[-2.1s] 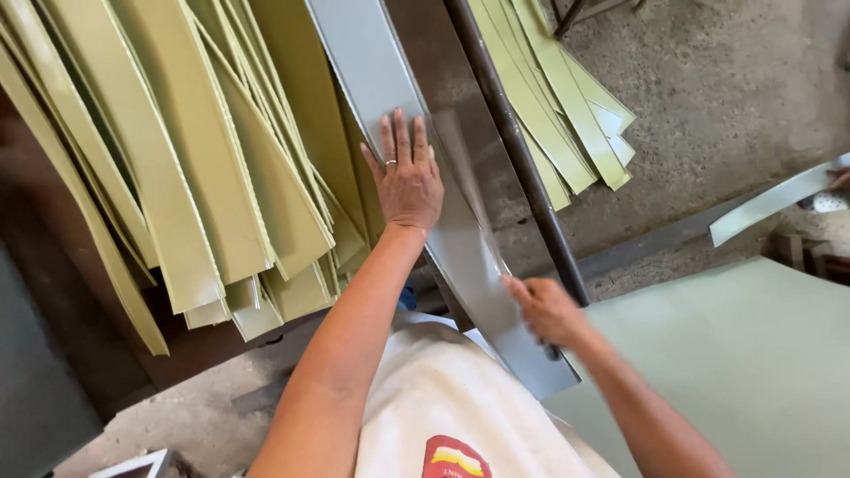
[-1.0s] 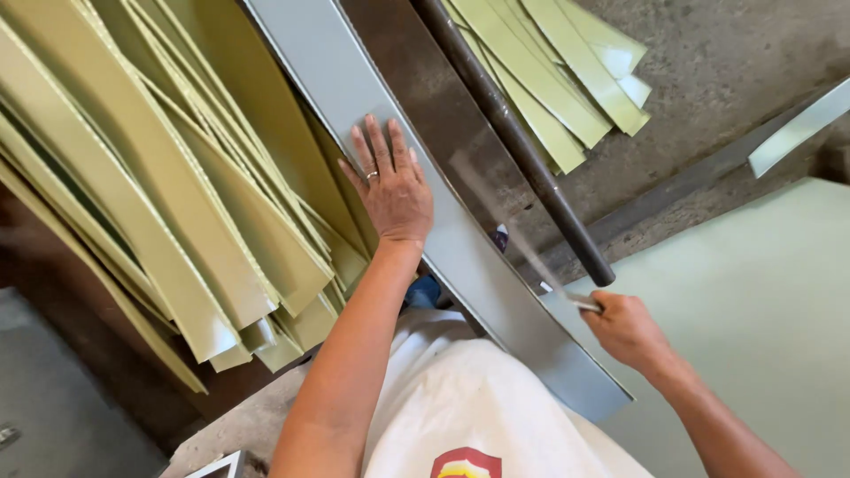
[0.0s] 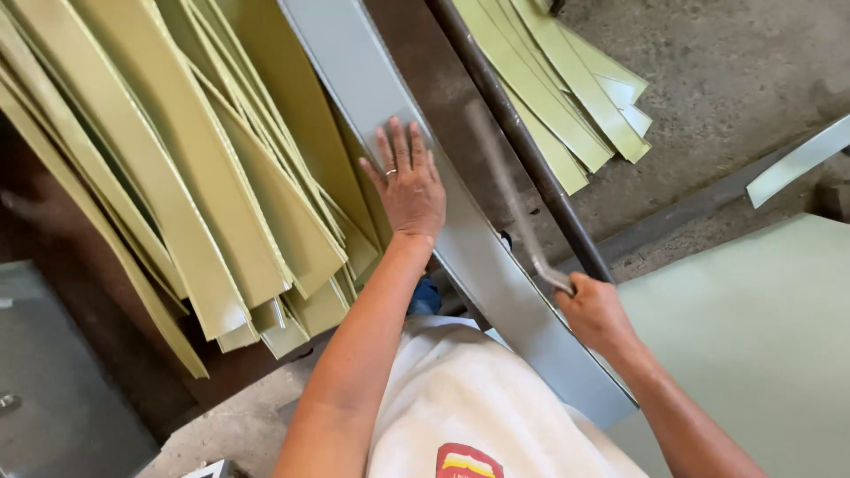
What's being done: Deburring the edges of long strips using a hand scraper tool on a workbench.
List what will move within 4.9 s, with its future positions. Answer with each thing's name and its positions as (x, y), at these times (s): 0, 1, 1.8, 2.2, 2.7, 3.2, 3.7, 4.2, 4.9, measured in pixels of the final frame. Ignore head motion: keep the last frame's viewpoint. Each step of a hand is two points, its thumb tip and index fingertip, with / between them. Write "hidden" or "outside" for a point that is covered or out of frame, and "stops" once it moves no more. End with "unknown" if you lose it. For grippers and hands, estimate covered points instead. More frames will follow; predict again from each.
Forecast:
long grey sheet-metal strip: (428, 197) (434, 189) (459, 228) (464, 252) (451, 233) (450, 224) (451, 232) (455, 232) (458, 236)
flat metal bar tool with black handle: (526, 232) (573, 223) (542, 216) (533, 208) (578, 199) (553, 216) (469, 213) (526, 179) (491, 169)
left hand: (421, 160)/(403, 127) (422, 142)/(406, 108) (432, 156)/(414, 122) (402, 121)/(384, 83) (406, 122)/(394, 84) (406, 119)/(392, 80) (405, 119)/(391, 81) (392, 101)/(375, 68) (375, 76)/(356, 42)
right hand: (549, 299)/(563, 304) (565, 267)/(560, 274) (531, 290)/(564, 309) (550, 274)/(569, 279) (580, 201)/(554, 213) (551, 232)/(530, 244) (495, 250)/(487, 266) (534, 185)/(512, 203) (510, 210)/(500, 226)

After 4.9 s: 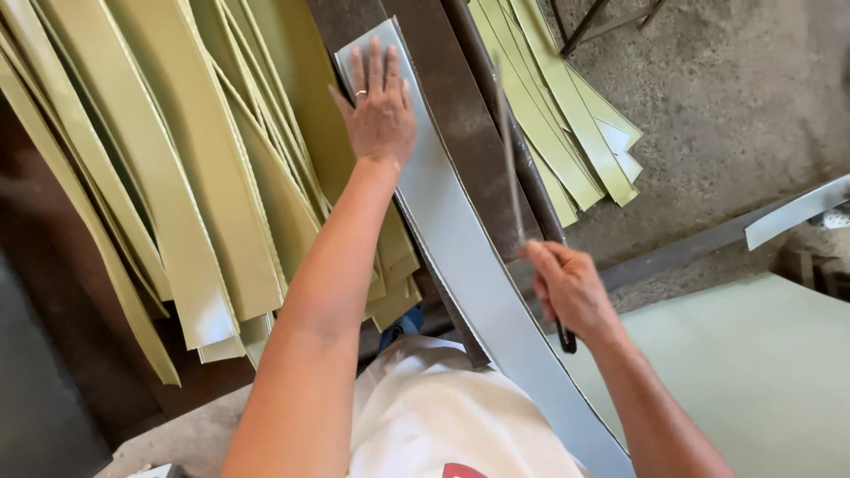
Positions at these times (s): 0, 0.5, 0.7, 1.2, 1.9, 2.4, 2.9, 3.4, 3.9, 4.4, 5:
long grey sheet-metal strip: (465, 263) (462, 247) (460, 248) (459, 246) (465, 260) (459, 252) (346, 87) (363, 94) (373, 89) (375, 104) (372, 93)
flat metal bar tool with black handle: (515, 206) (517, 161) (455, 172) (499, 131) (485, 215) (537, 203) (462, 181) (497, 251) (511, 210) (522, 242) (490, 258)
left hand: (404, 88)/(388, 49) (404, 82)/(393, 45) (404, 84)/(392, 45) (404, 82)/(393, 44) (402, 82)/(391, 43) (421, 183)/(383, 154) (394, 166)/(393, 171) (419, 197)/(402, 201) (415, 181)/(398, 192) (410, 171)/(390, 186) (407, 169)/(394, 183)
right hand: (530, 251)/(515, 264) (514, 183)/(503, 212) (505, 185)/(491, 204) (497, 158)/(491, 190) (502, 272)/(501, 284) (505, 272)/(531, 281) (465, 274)/(477, 264) (507, 343)/(521, 345) (528, 307)/(547, 322) (531, 337)/(554, 351) (507, 325)/(527, 338)

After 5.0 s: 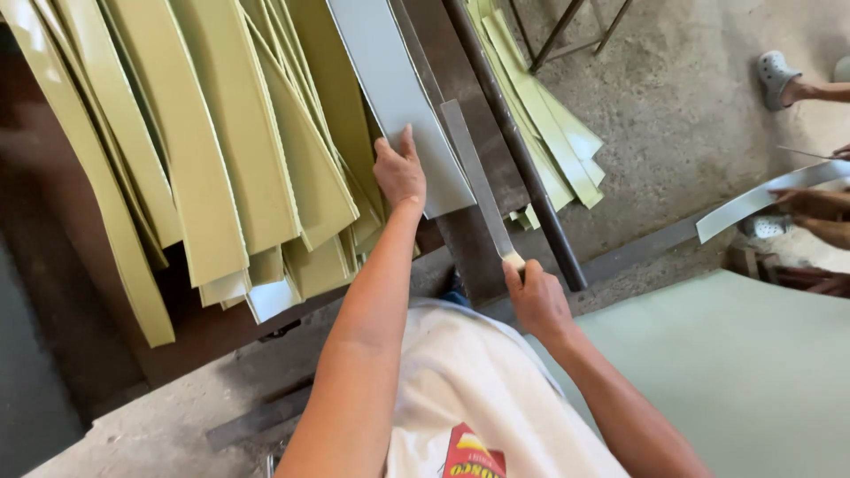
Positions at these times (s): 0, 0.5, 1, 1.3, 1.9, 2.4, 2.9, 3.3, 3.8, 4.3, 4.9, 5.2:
long grey sheet-metal strip: (379, 56) (377, 57) (390, 84) (391, 80) (391, 67) (401, 111) (407, 115) (405, 110) (407, 135) stops
flat metal bar tool with black handle: (486, 206) (515, 190) (490, 190) (523, 148) (500, 161) (491, 167) (473, 162) (468, 170) (486, 172) (445, 145) (500, 112) (483, 130)
left hand: (408, 126)/(394, 146) (410, 125)/(396, 144) (427, 175)/(372, 141) (434, 185)/(399, 131) (436, 187)/(402, 130) (460, 231)/(417, 173) (438, 175)/(400, 107) (440, 175)/(402, 105) (454, 223)/(407, 148) (429, 169)/(390, 78) stops
right hand: (506, 268)/(525, 280) (518, 276)/(536, 293) (509, 269)/(524, 278) (513, 233)/(522, 230) (506, 240)/(524, 257) (508, 255)/(532, 275) (489, 216)/(507, 229) (491, 225)/(511, 237) (501, 243)/(509, 262) (468, 194)/(492, 211) (489, 177)/(506, 205) (476, 198)/(501, 221)

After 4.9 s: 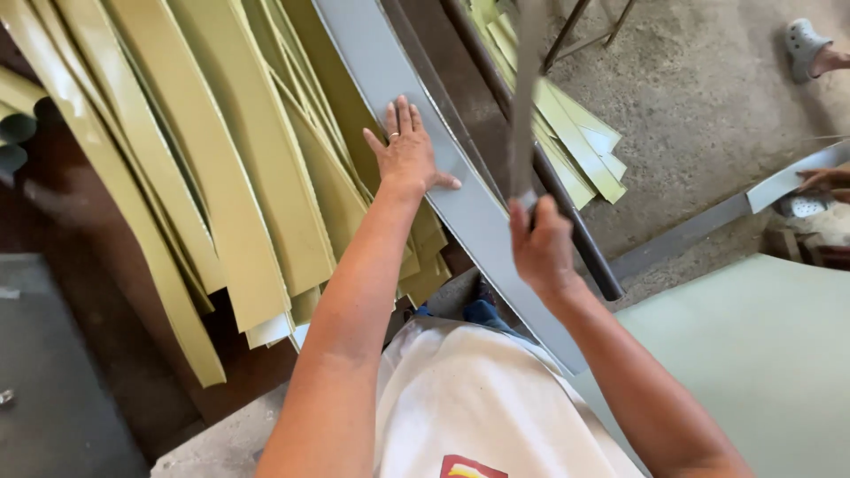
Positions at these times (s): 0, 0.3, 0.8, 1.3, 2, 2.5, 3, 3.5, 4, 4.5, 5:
long grey sheet-metal strip: (428, 157) (428, 157) (429, 158) (446, 190) (446, 188) (460, 213) (460, 212) (453, 204) (458, 209) (465, 201) (467, 207)
flat metal bar tool with black handle: (522, 133) (505, 151) (497, 186) (522, 143) (491, 156) (476, 160) (454, 138) (456, 96) (487, 190) (503, 90) (455, 136)
left hand: (457, 192)/(409, 101) (454, 195)/(407, 101) (455, 200)/(408, 108) (452, 202)/(409, 107) (455, 199)/(407, 105) (458, 190)/(417, 113) (454, 186)/(404, 92) (444, 189)/(405, 89) (443, 170)/(409, 88) (446, 171)/(402, 71) (441, 170)/(396, 72)
right hand: (517, 199)/(535, 224) (505, 221)/(532, 240) (510, 237)/(530, 251) (512, 222)/(529, 234) (507, 235)/(530, 250) (498, 225)/(518, 240) (481, 193)/(500, 207) (477, 176)/(503, 191) (496, 240)/(504, 247) (513, 187)/(519, 206) (479, 187)/(499, 202)

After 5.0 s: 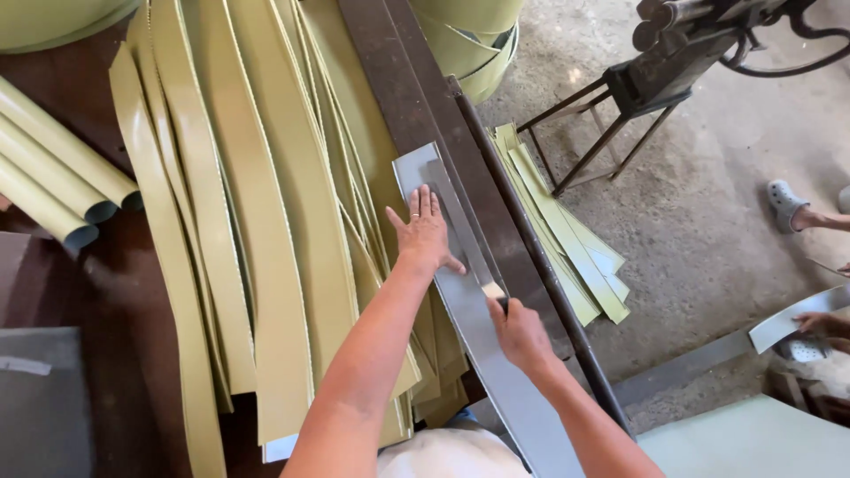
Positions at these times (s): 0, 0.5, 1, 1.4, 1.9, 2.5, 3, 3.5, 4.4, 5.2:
long grey sheet-metal strip: (478, 319) (473, 320) (473, 317) (481, 318) (485, 323) (478, 341) (441, 406) (436, 189) (454, 191) (469, 197)
flat metal bar tool with black handle: (473, 252) (487, 211) (473, 206) (480, 231) (524, 310) (588, 345) (569, 296) (547, 339) (541, 341) (569, 327)
left hand: (458, 282)/(428, 192) (460, 283)/(429, 192) (459, 282)/(431, 193) (459, 287)/(433, 194) (460, 283)/(438, 189) (467, 320)/(460, 263) (403, 430)/(382, 455) (436, 242)/(416, 238) (515, 298)/(496, 259) (533, 319)/(518, 284)
right hand: (491, 301)/(508, 317) (500, 276)/(514, 295) (480, 257)/(495, 273) (496, 276)/(513, 295) (531, 373)/(547, 389) (574, 423)/(589, 442) (612, 372)/(631, 368) (573, 395)/(587, 400) (567, 393)/(581, 397) (583, 384)/(588, 393)

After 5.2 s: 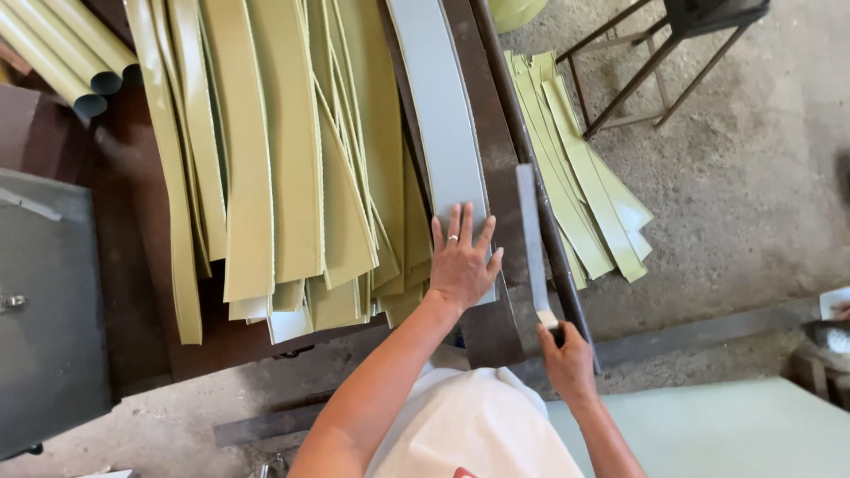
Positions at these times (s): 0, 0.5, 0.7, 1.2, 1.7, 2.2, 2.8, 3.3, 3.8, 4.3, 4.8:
long grey sheet-metal strip: (445, 119) (447, 133) (454, 133) (445, 133) (438, 149) (447, 150) (439, 141) (437, 139) (428, 123) (432, 147) (432, 149)
flat metal bar tool with black handle: (538, 272) (460, 129) (463, 131) (464, 155) (548, 329) (526, 364) (518, 347) (568, 305) (509, 305) (595, 260) (510, 274)
left hand: (493, 252)/(485, 217) (467, 261)/(457, 267) (478, 262)/(464, 273) (473, 261)/(462, 273) (481, 253)/(477, 221) (479, 228)/(480, 198) (478, 226)/(478, 195) (475, 224)/(473, 193) (475, 230)/(466, 197) (470, 216)/(459, 187) (468, 218)/(458, 187)
right hand: (538, 328)/(544, 338) (457, 171)/(477, 176) (459, 168)/(480, 181) (480, 187)/(497, 205) (552, 368)/(550, 385) (543, 405)/(550, 432) (541, 378)/(541, 406) (557, 349)/(555, 379) (522, 338)/(530, 363) (571, 307)/(560, 333) (535, 300)/(536, 322)

